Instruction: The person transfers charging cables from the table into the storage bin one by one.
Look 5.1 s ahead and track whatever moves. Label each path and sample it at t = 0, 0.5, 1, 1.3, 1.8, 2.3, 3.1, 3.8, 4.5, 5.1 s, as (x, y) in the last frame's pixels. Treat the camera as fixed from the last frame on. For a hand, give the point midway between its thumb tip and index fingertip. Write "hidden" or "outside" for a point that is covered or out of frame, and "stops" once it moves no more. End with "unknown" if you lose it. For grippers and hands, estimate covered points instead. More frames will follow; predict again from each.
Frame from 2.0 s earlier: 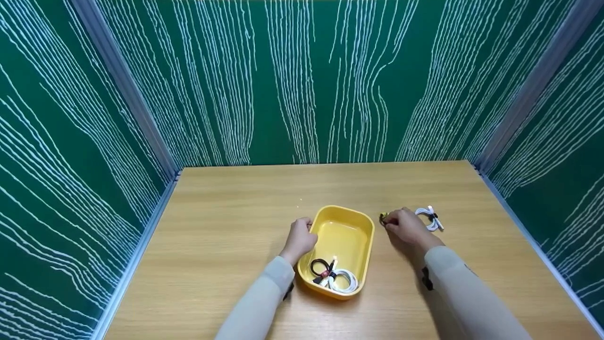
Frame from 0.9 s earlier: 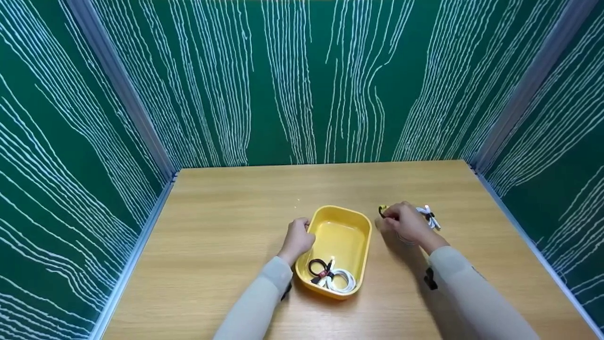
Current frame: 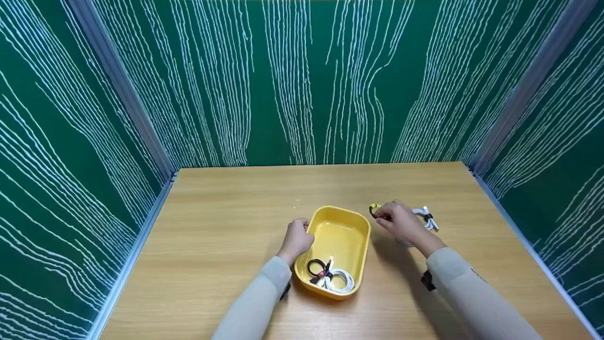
black coiled cable with yellow ties: (376, 211) (370, 213) (363, 217) (359, 221) (353, 224) (345, 228) (334, 237) (325, 246) (319, 251) (322, 251)
right hand: (387, 217) (383, 219) (377, 224) (373, 228) (367, 233) (360, 235) (349, 244) (339, 250) (334, 255) (338, 251)

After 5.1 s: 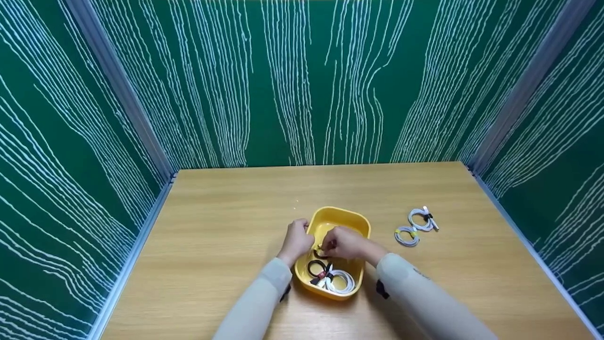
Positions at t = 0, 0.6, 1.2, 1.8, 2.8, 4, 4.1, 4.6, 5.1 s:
right hand: (338, 251) (347, 239) (360, 231) (374, 227) (390, 226) (406, 229) (407, 231) (411, 239) (416, 244)

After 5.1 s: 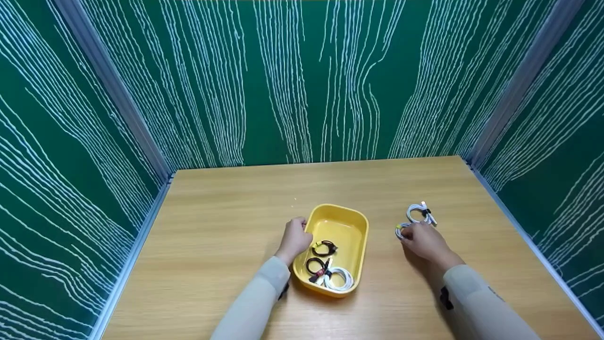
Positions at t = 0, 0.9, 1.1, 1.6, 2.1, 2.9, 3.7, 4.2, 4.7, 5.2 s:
gray coiled cable with yellow ties: (404, 230) (404, 231) (402, 230) (398, 221) (391, 216) (378, 214) (359, 223) (353, 233) (351, 238) (347, 245)
right hand: (414, 239) (413, 238) (414, 237) (409, 228) (402, 223) (389, 222) (375, 233) (369, 240) (369, 244) (367, 249)

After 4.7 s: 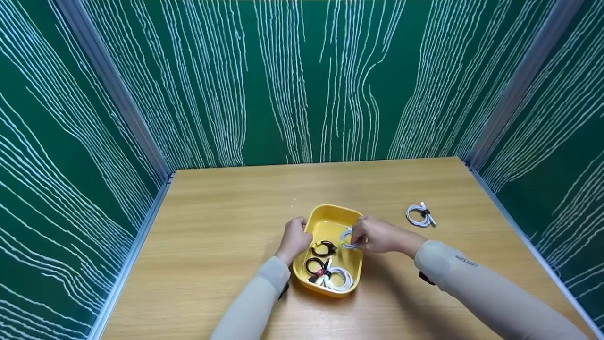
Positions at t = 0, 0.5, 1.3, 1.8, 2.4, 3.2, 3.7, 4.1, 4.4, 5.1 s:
gray coiled cable with yellow ties: (350, 238) (346, 245) (343, 253) stops
right hand: (368, 245) (366, 249) (361, 254) (357, 259) (359, 260) (353, 240) (357, 233) (360, 229) (364, 226) (375, 220)

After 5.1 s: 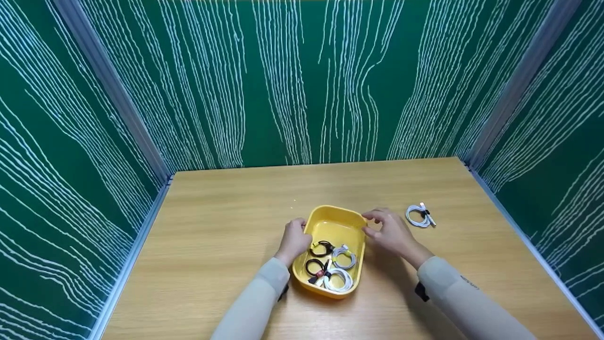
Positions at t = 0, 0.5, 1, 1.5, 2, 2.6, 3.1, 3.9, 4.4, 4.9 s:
right hand: (375, 221) (383, 219) (395, 217) (407, 215) (418, 214) (427, 214) (432, 214) (430, 212) (433, 214) (432, 217)

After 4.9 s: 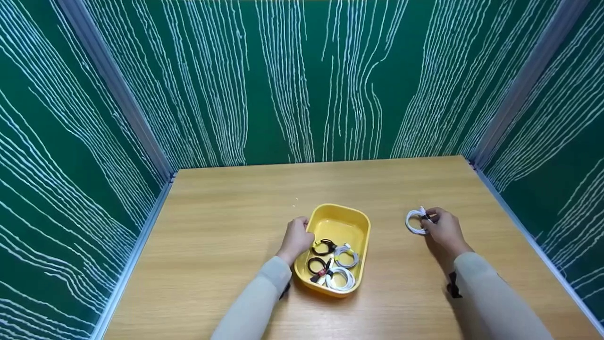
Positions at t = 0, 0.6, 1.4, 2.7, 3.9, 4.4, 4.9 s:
white coiled cable with black strap: (417, 221) (414, 219) (403, 213) (383, 205) (362, 208) (353, 213) (345, 220)
right hand: (436, 216) (430, 212) (422, 205) (401, 196) (380, 199) (369, 204) (360, 211)

